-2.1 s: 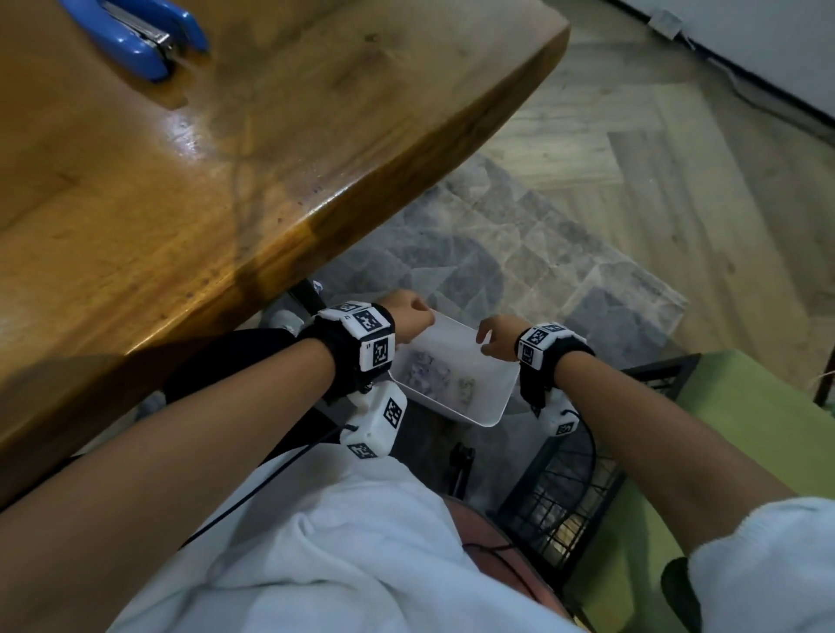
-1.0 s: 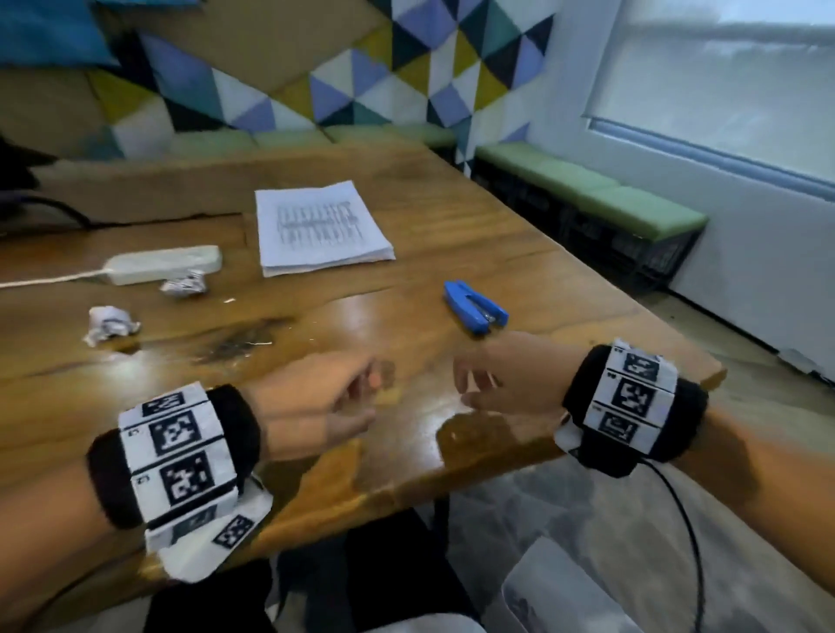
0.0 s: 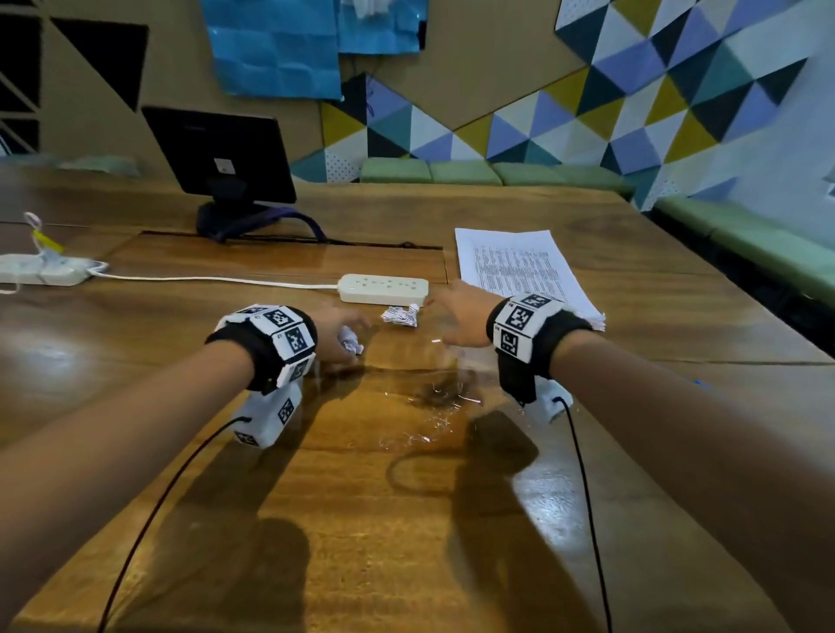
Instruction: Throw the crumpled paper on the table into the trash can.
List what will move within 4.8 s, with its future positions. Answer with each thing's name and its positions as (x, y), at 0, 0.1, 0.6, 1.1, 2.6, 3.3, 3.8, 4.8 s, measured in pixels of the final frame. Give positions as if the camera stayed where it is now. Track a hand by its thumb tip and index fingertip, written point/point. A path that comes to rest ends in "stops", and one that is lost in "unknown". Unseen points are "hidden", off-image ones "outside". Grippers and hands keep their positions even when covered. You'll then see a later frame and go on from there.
crumpled paper ball: (350, 341) (351, 341) (352, 334) hidden (437, 307) (504, 352) (730, 505) outside
crumpled printed paper ball: (401, 315) (401, 315) (410, 320) (477, 329) (504, 360) (636, 415) outside hidden
left hand: (357, 360)/(368, 324) (364, 358)/(371, 329) (357, 337)/(362, 336) (430, 337)/(429, 332) (434, 312)/(436, 318) (513, 364)/(524, 368) (749, 532)/(766, 549) outside
right hand: (442, 338)/(426, 301) (423, 322)/(406, 290) (414, 323)/(402, 324) (465, 360)/(461, 353) (478, 387)/(475, 384) (590, 442)/(589, 428) outside/(795, 631) outside

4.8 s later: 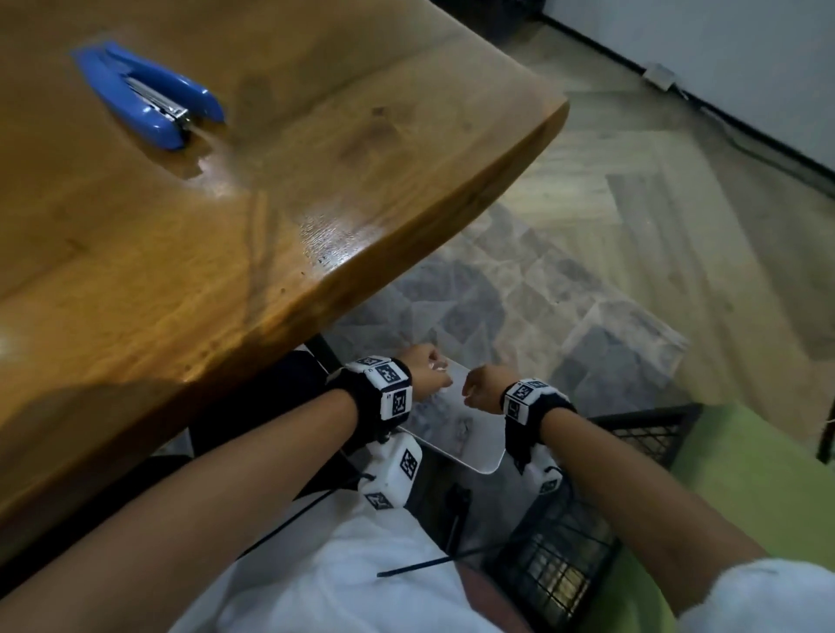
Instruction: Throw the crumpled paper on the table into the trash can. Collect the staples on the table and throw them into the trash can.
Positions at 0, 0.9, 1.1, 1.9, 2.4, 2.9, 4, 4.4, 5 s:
left hand: (450, 379)/(443, 369) (440, 393)/(450, 370) (452, 394)/(435, 395) (351, 426)/(357, 303) outside outside outside outside outside
right hand: (468, 398)/(465, 395) (472, 413)/(467, 407) (473, 405)/(459, 395) (409, 395)/(381, 373) (50, 299)/(153, 235) outside/(20, 177) outside outside outside

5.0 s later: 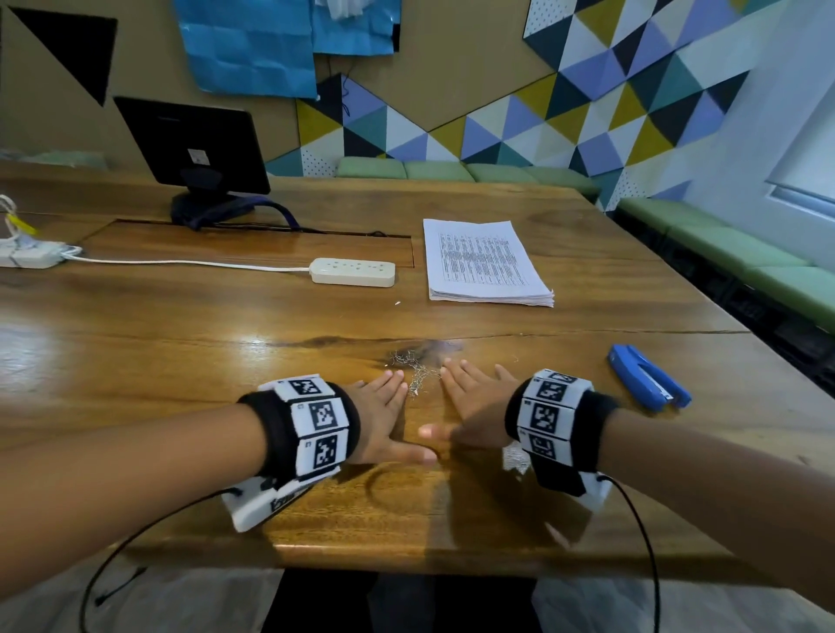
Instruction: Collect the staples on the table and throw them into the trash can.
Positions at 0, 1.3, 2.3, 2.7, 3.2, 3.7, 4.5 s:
pile of loose staples: (414, 369) (414, 371) (421, 380) (418, 378) (416, 384) (418, 387) hidden
left hand: (434, 456)/(406, 379) (394, 340)/(370, 304) (428, 399)/(413, 349) (426, 412)/(404, 353) (431, 413)/(410, 356) (355, 428)/(354, 432) (416, 393)/(421, 389)
right hand: (418, 431)/(441, 366) (405, 326)/(420, 300) (439, 368)/(423, 360) (461, 399)/(425, 353) (470, 398)/(416, 357) (520, 377)/(506, 396) (444, 378)/(424, 389)

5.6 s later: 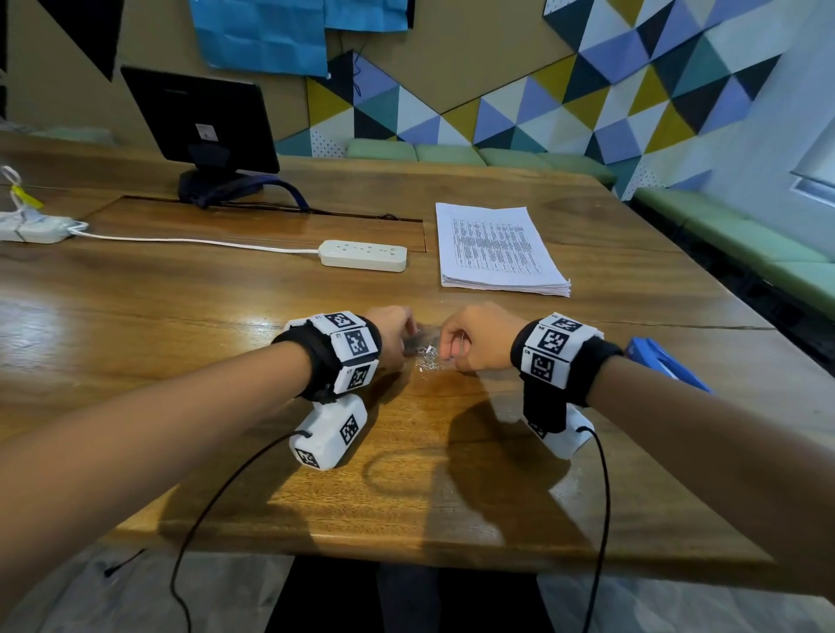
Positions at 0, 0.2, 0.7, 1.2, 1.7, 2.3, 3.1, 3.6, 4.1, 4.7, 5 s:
pile of loose staples: (428, 356) (429, 358) (426, 372) (441, 366) (449, 366) (437, 375) (467, 356) (473, 356) (474, 357) (491, 350) (547, 352)
left hand: (404, 365)/(413, 334) (386, 361)/(397, 336) (399, 379)/(407, 356) (425, 375)/(428, 363) (438, 380)/(458, 353) (427, 383)/(430, 359) (443, 377)/(451, 365) (440, 364)/(446, 361) (439, 361)/(448, 363) (444, 341)/(446, 338) (489, 316)/(496, 313)
right hand: (455, 363)/(443, 361) (435, 372)/(412, 343) (430, 369)/(420, 371) (454, 347)/(445, 343) (480, 346)/(470, 343) (473, 354)/(467, 349) (473, 354)/(464, 348) (477, 355)/(468, 348) (478, 354)/(470, 349) (496, 350)/(487, 343) (545, 350)/(541, 340)

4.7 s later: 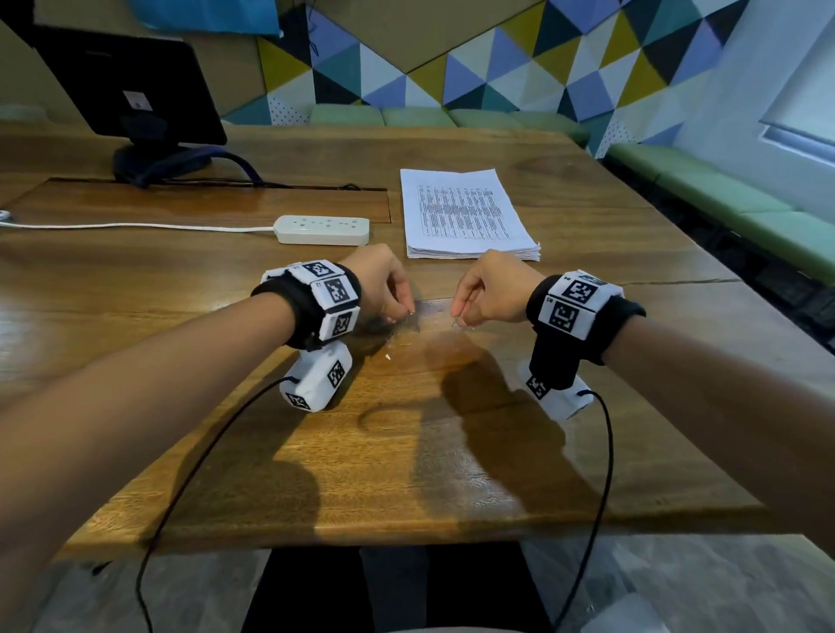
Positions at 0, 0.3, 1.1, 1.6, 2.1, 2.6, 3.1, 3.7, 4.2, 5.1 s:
pile of loose staples: (457, 322) (510, 320) hidden hidden hidden hidden hidden hidden hidden hidden
left hand: (408, 316)/(410, 313) (450, 287)/(458, 284) (828, 535)/outside outside outside outside outside outside/(761, 618) (676, 504)/(684, 466) (385, 407)/(352, 339)
right hand: (462, 321)/(453, 315) (510, 318)/(506, 309) outside outside outside outside outside outside/(767, 628) (773, 488)/(739, 466) (461, 458)/(471, 371)

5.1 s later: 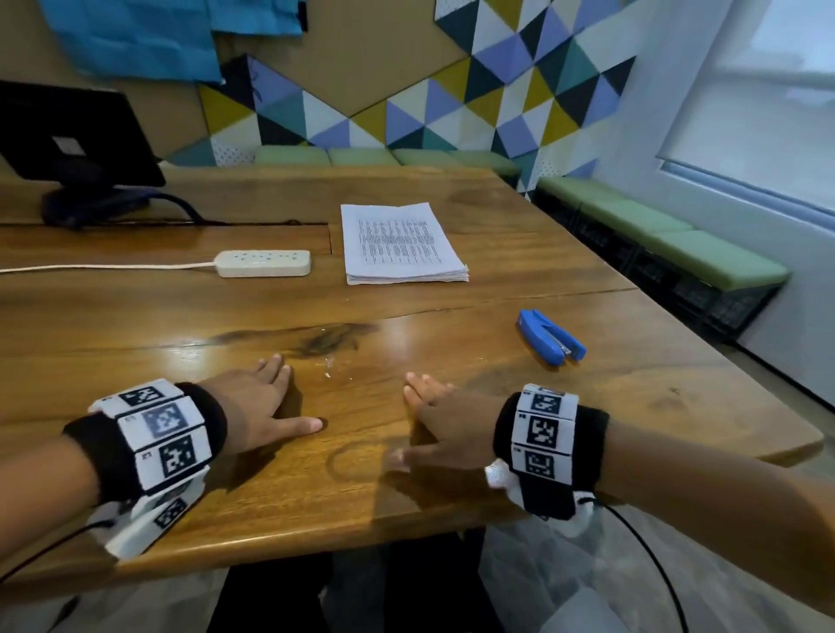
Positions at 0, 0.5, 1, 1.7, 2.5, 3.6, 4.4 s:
left hand: (323, 420)/(291, 361) (311, 380)/(286, 330) (350, 421)/(332, 347) (343, 413)/(317, 374) (300, 361)/(304, 352) (296, 373)/(292, 378) (303, 360)/(313, 355)
right hand: (394, 458)/(404, 381) (374, 383)/(403, 336) (338, 406)/(352, 343) (350, 387)/(344, 373) (352, 354)/(333, 344) (369, 347)/(359, 355) (336, 383)/(325, 360)

